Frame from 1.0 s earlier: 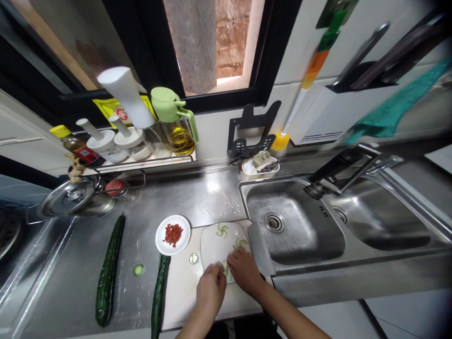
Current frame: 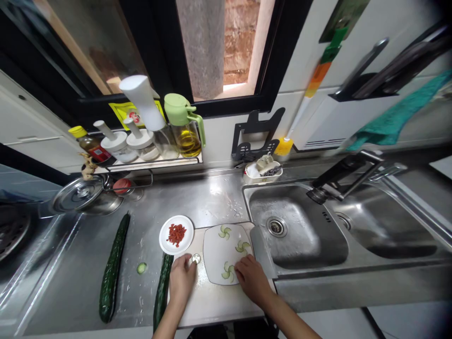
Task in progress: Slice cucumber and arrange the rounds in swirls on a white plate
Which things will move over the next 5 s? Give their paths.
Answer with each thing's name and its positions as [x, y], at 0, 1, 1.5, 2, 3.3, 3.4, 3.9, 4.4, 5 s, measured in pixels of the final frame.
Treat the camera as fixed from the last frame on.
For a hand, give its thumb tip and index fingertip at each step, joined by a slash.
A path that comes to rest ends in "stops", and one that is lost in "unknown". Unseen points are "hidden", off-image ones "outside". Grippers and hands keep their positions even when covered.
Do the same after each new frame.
thin cucumber slice: [196, 258] [210, 260] [212, 261] [213, 253] stops
left hand: [192, 261]/[191, 257] [209, 260]/[205, 262] [211, 254]/[214, 258] [211, 252]/[210, 254] [202, 253]/[207, 253] [202, 253]/[208, 253] [198, 254]/[198, 250] [194, 257]/[193, 261] [197, 260]/[197, 262]
right hand: [238, 269]/[237, 273] [219, 261]/[213, 258] [216, 260]/[211, 260] [222, 250]/[220, 255] [219, 248]/[216, 252] [218, 248]/[216, 252] [220, 250]/[218, 254] [223, 261]/[221, 265] [207, 263]/[204, 267]

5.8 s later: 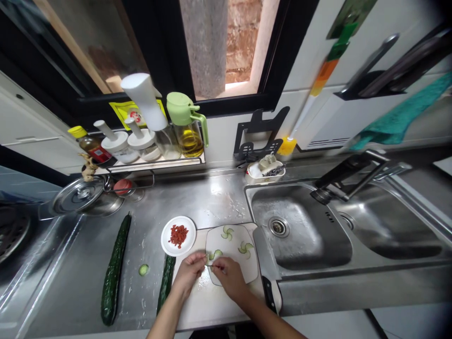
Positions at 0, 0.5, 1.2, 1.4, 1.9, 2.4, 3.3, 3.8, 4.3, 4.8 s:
thin cucumber slice: [209, 261] [215, 253] [215, 253] [215, 253] [215, 252] [216, 253] [213, 249] stops
left hand: [208, 257]/[206, 257] [212, 248]/[212, 251] [209, 248]/[212, 251] [209, 247]/[212, 249] [210, 246]/[212, 244] [210, 247]/[213, 248] [176, 248]/[179, 246] [182, 250]/[182, 250] [213, 254]/[215, 258] [211, 254]/[214, 257]
right hand: [215, 267]/[214, 272] [219, 256]/[218, 256] [220, 254]/[219, 260] [220, 253]/[219, 259] [222, 257]/[217, 259] [221, 256]/[217, 260] [225, 263]/[222, 268] [227, 263]/[223, 267] [224, 257]/[219, 258] [221, 255]/[215, 257]

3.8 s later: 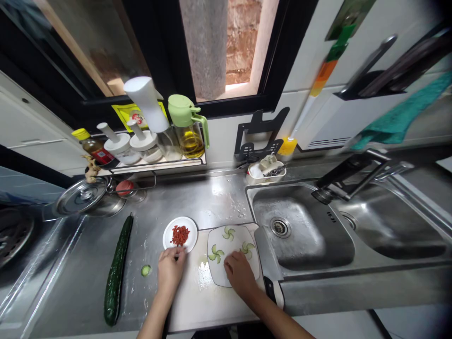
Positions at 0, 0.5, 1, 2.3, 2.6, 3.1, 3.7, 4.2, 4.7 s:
left hand: [183, 250]/[184, 250] [214, 254]/[216, 259] [213, 254]/[216, 257] [179, 250]/[181, 248] [180, 248]/[182, 250] [193, 244]/[194, 248] [228, 233]/[230, 235] [227, 233]/[229, 236] [223, 236]/[226, 235]
right hand: [229, 263]/[225, 267] [226, 257]/[221, 259] [222, 256]/[216, 257] [227, 258]/[220, 258] [227, 259]/[220, 259] [231, 255]/[225, 256] [239, 242]/[233, 237] stops

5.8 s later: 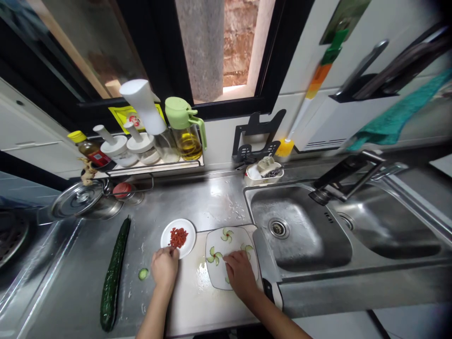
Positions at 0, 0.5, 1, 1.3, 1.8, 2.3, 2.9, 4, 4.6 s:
left hand: [173, 250]/[172, 250] [191, 255]/[191, 259] [240, 256]/[243, 259] [245, 254]/[247, 260] [244, 253]/[246, 259] [240, 255]/[243, 258] [183, 250]/[183, 250] [176, 246]/[177, 245] [177, 251]/[176, 250]
right hand: [231, 263]/[222, 260] [237, 271]/[229, 269] [255, 264]/[248, 260] [256, 260]/[248, 255] [255, 257]/[247, 253] [255, 256]/[247, 251] [243, 256]/[235, 254] [240, 258]/[233, 257] [242, 261]/[235, 260]

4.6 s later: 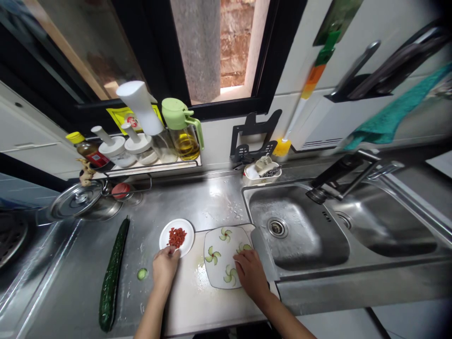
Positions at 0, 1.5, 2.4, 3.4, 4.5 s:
white square plate: [227, 256] [227, 256] [227, 256] [228, 256] [218, 250]
small red goji berry: [174, 250] [232, 273] hidden [224, 274] [224, 274]
left hand: [176, 250]/[175, 250] [228, 274]/[233, 272] [226, 276]/[231, 273] [210, 270]/[205, 261] [199, 265]/[196, 255]
right hand: [240, 260]/[233, 259] [241, 276]/[234, 275] [239, 277]/[232, 277] [256, 263]/[253, 250] [242, 252]/[243, 242]

